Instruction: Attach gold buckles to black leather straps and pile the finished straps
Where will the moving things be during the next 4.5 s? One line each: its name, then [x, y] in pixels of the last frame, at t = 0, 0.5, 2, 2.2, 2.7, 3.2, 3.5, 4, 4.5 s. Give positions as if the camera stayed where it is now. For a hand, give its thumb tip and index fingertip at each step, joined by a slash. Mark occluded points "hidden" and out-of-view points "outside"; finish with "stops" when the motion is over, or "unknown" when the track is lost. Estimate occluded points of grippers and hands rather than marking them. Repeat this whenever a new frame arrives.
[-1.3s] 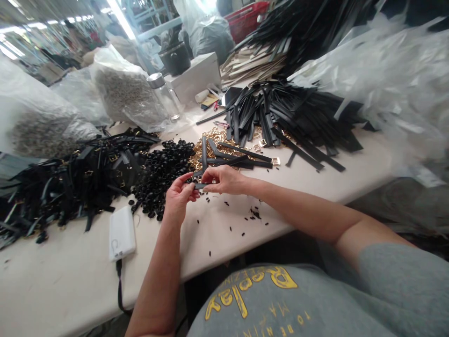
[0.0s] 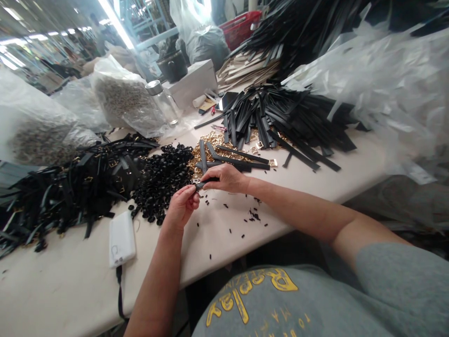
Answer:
small black keeper loop: hidden hidden hidden hidden [162, 217] [176, 206] [184, 186] [198, 182] [198, 183]
left hand: [196, 188]/[195, 191] [202, 189]/[201, 184] [199, 186]/[200, 191] [171, 194]/[174, 198] [162, 221]/[161, 220] [176, 206]/[170, 211] [189, 188]/[184, 187] [198, 186]/[199, 187] [196, 187]/[199, 181]

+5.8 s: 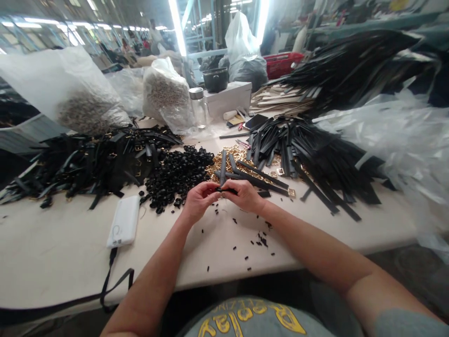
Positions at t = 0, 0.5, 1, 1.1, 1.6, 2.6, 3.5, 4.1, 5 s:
black leather strap: [227, 190] [225, 191] [231, 197] [233, 194] [225, 189] [226, 194] [234, 181] [232, 183] [231, 185]
left hand: [222, 195]/[219, 188] [222, 194]/[222, 189] [218, 193]/[218, 190] [215, 189]/[214, 186] [219, 189]/[215, 189] [221, 195]/[213, 194] [211, 191]/[210, 188] [217, 188]/[218, 187] [220, 186]/[221, 192]
right hand: [221, 193]/[222, 194] [219, 195]/[224, 196] [220, 195]/[228, 198] [222, 192]/[228, 194] [220, 192]/[222, 192] [217, 196]/[221, 197] [228, 178]/[230, 182] [227, 180]/[229, 185] [221, 187]/[223, 189]

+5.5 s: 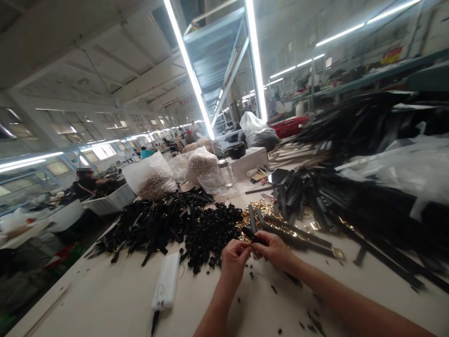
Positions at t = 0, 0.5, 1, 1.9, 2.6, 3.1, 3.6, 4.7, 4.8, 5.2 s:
black leather strap: [262, 243] [261, 244] [264, 248] [264, 250] [260, 254] [261, 260] [263, 254] [259, 255] stops
gold buckle: hidden [248, 243] [238, 237] [242, 239] [243, 240] [247, 249] stops
left hand: [252, 244]/[250, 246] [250, 245]/[244, 237] [240, 237]/[235, 235] [243, 239]/[239, 236] [242, 239]/[243, 234] [244, 240]/[247, 237] [249, 243]/[247, 237] [245, 244]/[243, 238] [246, 245]/[243, 239] [247, 247]/[243, 243]
right hand: [248, 241]/[251, 243] [247, 243]/[250, 240] [250, 236]/[253, 243] [250, 237]/[251, 240] [249, 246]/[250, 248] [248, 251]/[255, 256] [248, 249]/[252, 254] [252, 251]/[252, 258] [251, 252]/[251, 258] [248, 250]/[252, 262]

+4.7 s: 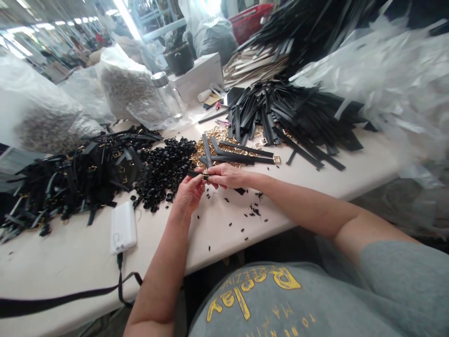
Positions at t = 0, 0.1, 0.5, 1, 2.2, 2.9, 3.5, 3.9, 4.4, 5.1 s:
black leather strap: [216, 181] [217, 180] [216, 182] [217, 180] [216, 179] [219, 178] [217, 179] [218, 178] [219, 175] [209, 166]
gold buckle: [205, 176] [204, 176] [203, 179] [206, 177] [204, 175] [208, 174] [207, 173] [205, 175] [205, 171] [204, 162]
left hand: [202, 175]/[199, 171] [202, 176]/[200, 171] [202, 178]/[199, 175] [206, 178]/[202, 175] [206, 176]/[200, 174] [205, 175]/[199, 175] [207, 177]/[207, 171] [205, 177]/[203, 175] [203, 174]/[204, 177] [212, 173]/[210, 175]
right hand: [209, 180]/[209, 185] [208, 180]/[208, 186] [203, 180]/[209, 189] [206, 180]/[217, 186] [208, 176]/[208, 179] [207, 175]/[211, 177] [205, 177]/[213, 178] [208, 167]/[214, 171] [209, 167]/[210, 167] [205, 168]/[202, 171]

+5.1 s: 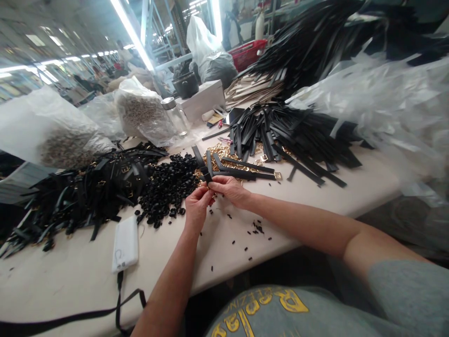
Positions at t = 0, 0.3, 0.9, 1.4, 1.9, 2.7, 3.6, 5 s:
black leather strap: [212, 183] [212, 185] [210, 181] [208, 183] [211, 187] [212, 193] [215, 197] [217, 194]
small black keeper loop: hidden hidden [182, 211] [190, 198] [189, 188] [205, 192] [206, 198] [207, 188]
left hand: [214, 190]/[212, 191] [216, 190]/[213, 192] [183, 198]/[182, 198] [190, 197]/[188, 199] [186, 188]/[182, 190] [202, 194]/[200, 190] [204, 195]/[207, 195] [204, 189]/[200, 187]
right hand: [208, 185]/[205, 187] [209, 184]/[207, 188] [205, 185]/[210, 188] [203, 189]/[209, 192] [204, 190]/[210, 193] [209, 197]/[210, 200] [208, 199]/[218, 203] [208, 192]/[211, 195]

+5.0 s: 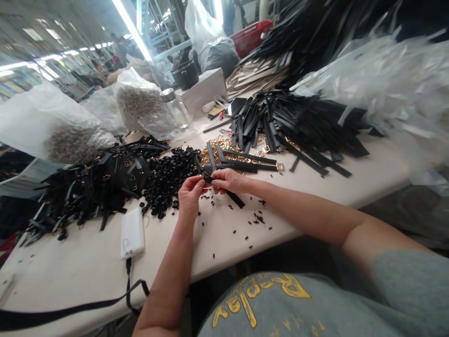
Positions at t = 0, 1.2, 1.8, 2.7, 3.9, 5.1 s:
black leather strap: [218, 185] [214, 181] [210, 181] [206, 185] hidden [70, 239]
gold buckle: [207, 175] [205, 175] [204, 178] [203, 183] hidden [78, 221]
black leather strap: hidden hidden hidden hidden [226, 190] [203, 186]

